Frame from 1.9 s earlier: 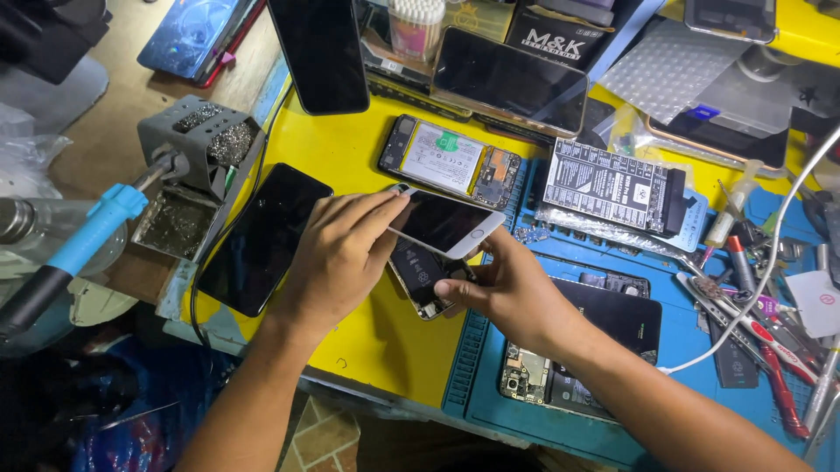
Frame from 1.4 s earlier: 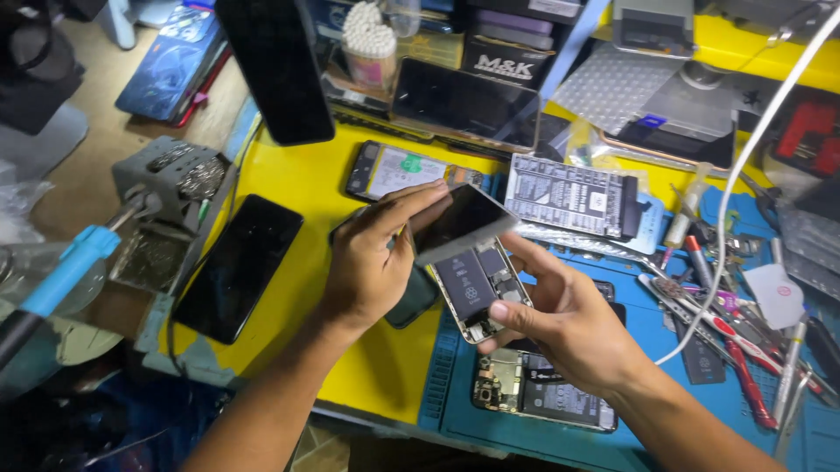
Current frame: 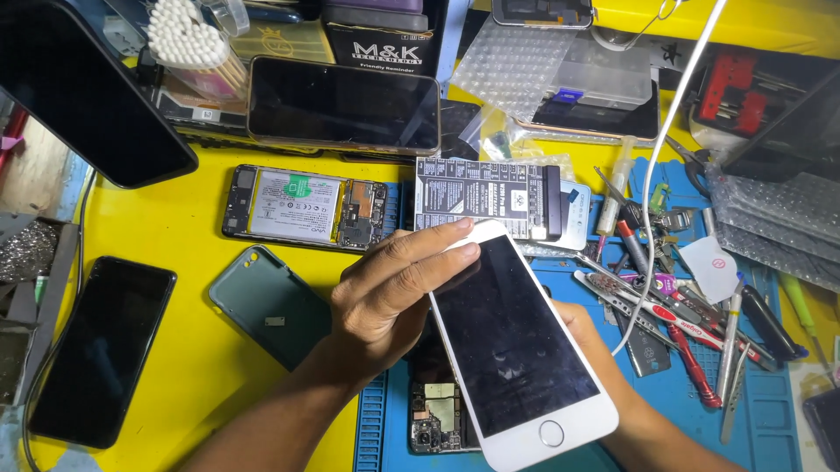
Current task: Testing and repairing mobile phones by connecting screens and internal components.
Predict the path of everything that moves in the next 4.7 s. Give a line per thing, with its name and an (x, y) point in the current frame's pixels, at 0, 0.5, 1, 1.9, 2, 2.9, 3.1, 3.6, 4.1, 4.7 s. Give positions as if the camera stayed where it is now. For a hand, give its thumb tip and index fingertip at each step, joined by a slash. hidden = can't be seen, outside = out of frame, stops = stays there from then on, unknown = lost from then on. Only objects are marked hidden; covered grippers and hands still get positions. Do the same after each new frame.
white iPhone: (514, 341) (513, 345) (507, 352) (521, 357) (522, 355) (515, 359) (520, 362) (524, 356) (521, 346) (521, 339)
left hand: (451, 267)/(470, 251) (448, 270)/(470, 257) (437, 279)/(467, 266) (455, 284)/(478, 268) (459, 285)/(480, 268) (443, 279)/(477, 270) (454, 285)/(480, 271) (456, 280)/(482, 270) (448, 278)/(480, 263) (456, 282)/(481, 261)
right hand: (503, 349)/(496, 339) (501, 345)/(500, 344) (510, 355)/(504, 358) (510, 355)/(515, 370) (510, 351)/(522, 371) (508, 367)/(523, 380) (513, 361)/(515, 375) (511, 369)/(514, 369) (518, 350)/(516, 351) (505, 342)/(496, 336)

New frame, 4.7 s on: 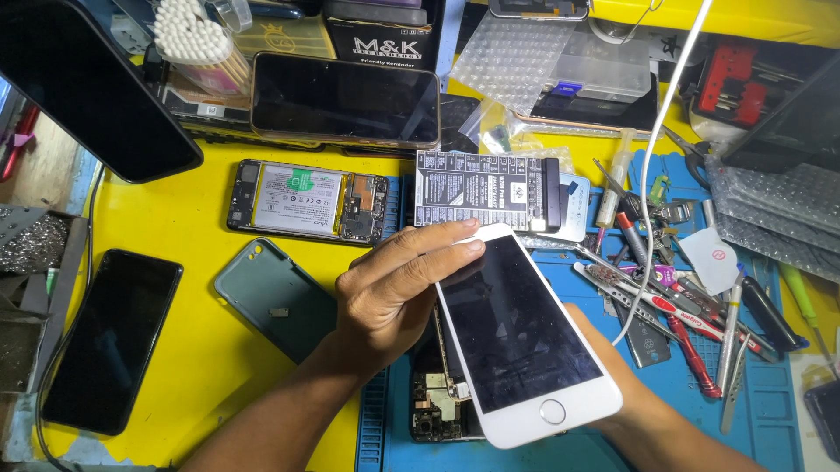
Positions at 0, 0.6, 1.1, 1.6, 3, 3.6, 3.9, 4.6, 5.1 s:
white iPhone: (517, 326) (499, 309) (495, 302) (484, 297) (405, 262) (433, 273) (441, 271) (449, 274) (438, 280)
left hand: (452, 269)/(476, 248) (447, 265)/(481, 242) (449, 270)/(474, 236) (446, 263)/(471, 229) (350, 188)/(452, 221) (366, 194)/(457, 240) (369, 196)/(458, 245) (377, 201)/(463, 252) (374, 194)/(473, 247)
right hand: (503, 331)/(494, 326) (524, 316)/(485, 302) (531, 310)/(487, 280) (535, 310)/(470, 292) (613, 242)/(586, 247) (578, 270)/(560, 272) (568, 269)/(555, 273) (570, 267)/(550, 271) (562, 275)/(547, 274)

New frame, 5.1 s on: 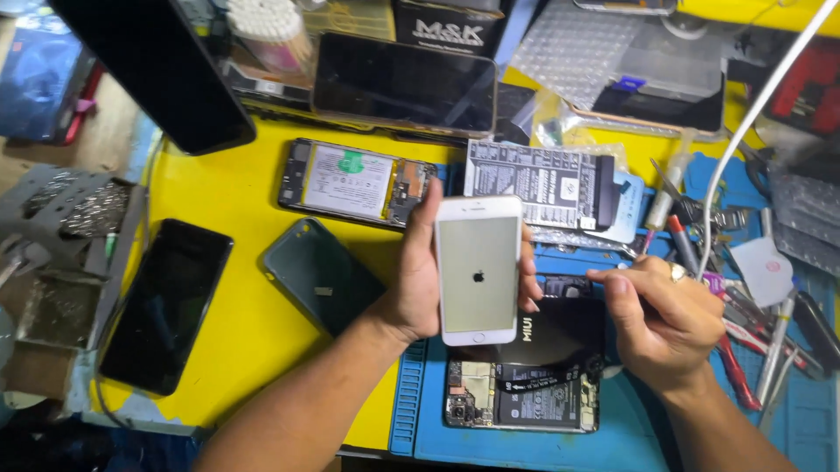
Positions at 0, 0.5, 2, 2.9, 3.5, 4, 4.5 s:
white iPhone: (478, 273) (438, 225) (506, 225) stops
left hand: (431, 181)/(531, 243) (437, 165)/(448, 174) (499, 176)/(482, 145) (100, 65)/(99, 80) (139, 74)/(127, 102) (154, 81)/(129, 97) (166, 82)/(135, 104)
right hand: (616, 278)/(598, 276) (627, 275)/(609, 274) (620, 266)/(601, 266) (615, 264)/(601, 255) (620, 262)/(603, 258) (618, 263)/(603, 256) (618, 259)/(597, 262)

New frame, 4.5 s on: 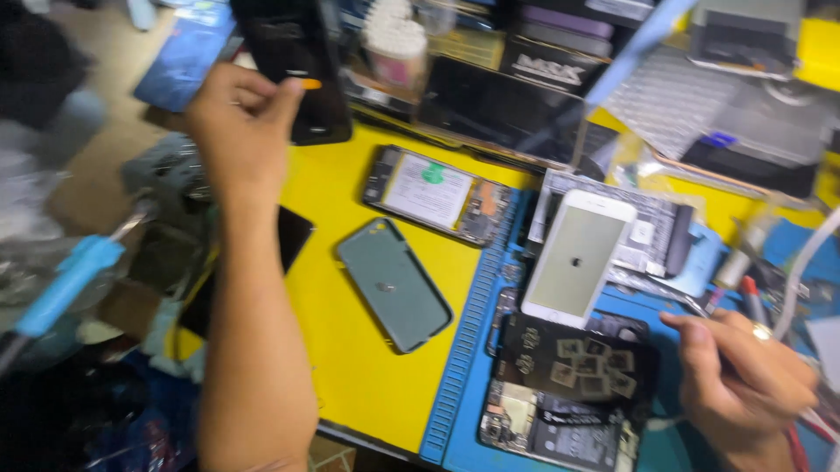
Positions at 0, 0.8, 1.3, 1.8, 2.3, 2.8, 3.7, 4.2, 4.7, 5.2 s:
left hand: (300, 79)/(273, 94) (277, 68)/(257, 94) unknown
right hand: (698, 318)/(674, 317) (692, 336)/(667, 330) (690, 337)/(667, 330) (694, 338)/(670, 330) (689, 334)/(667, 320) (687, 327)/(670, 322) (681, 333)/(661, 322) (679, 331)/(662, 319) (681, 331)/(666, 318) (687, 321)/(675, 319)

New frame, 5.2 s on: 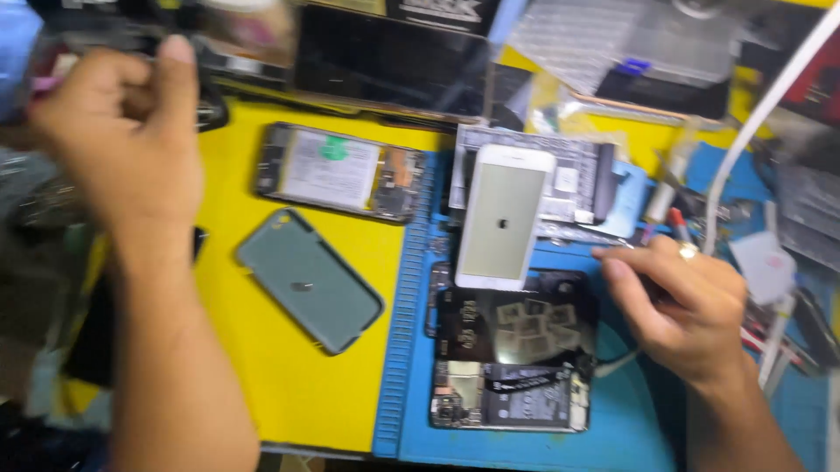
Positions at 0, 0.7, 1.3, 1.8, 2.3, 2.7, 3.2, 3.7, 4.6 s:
left hand: (173, 41)/(166, 102) (431, 313)/(415, 306) (437, 315)/(419, 305) (435, 318)/(418, 308) (436, 318)/(419, 306) (435, 319)/(421, 305) (434, 318)/(420, 304) (435, 317)/(421, 304) (435, 311)/(419, 302)
right hand: (611, 259)/(600, 258) (623, 341)/(603, 330) (571, 333)/(541, 302) (590, 350)/(554, 304) (598, 354)/(570, 331) (597, 351)/(568, 329) (596, 349)/(568, 326) (611, 333)/(571, 321) (601, 308)/(571, 290)

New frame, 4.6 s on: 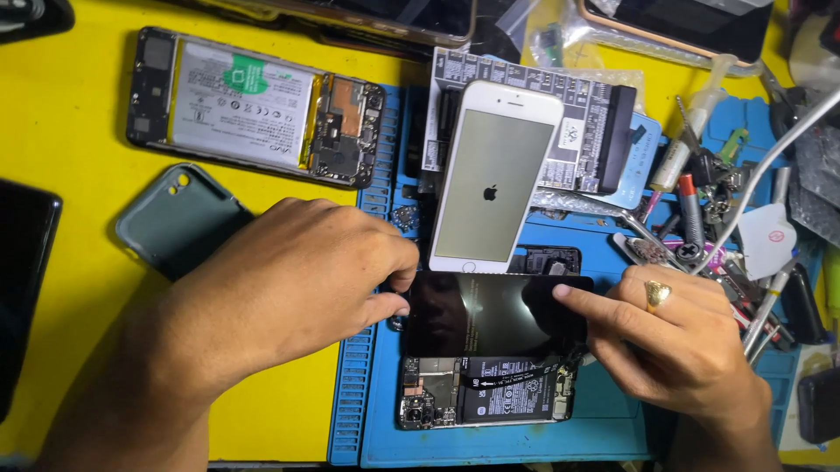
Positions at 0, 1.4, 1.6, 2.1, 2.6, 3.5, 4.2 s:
right hand: (597, 305)/(564, 285) (584, 313)/(542, 312) stops

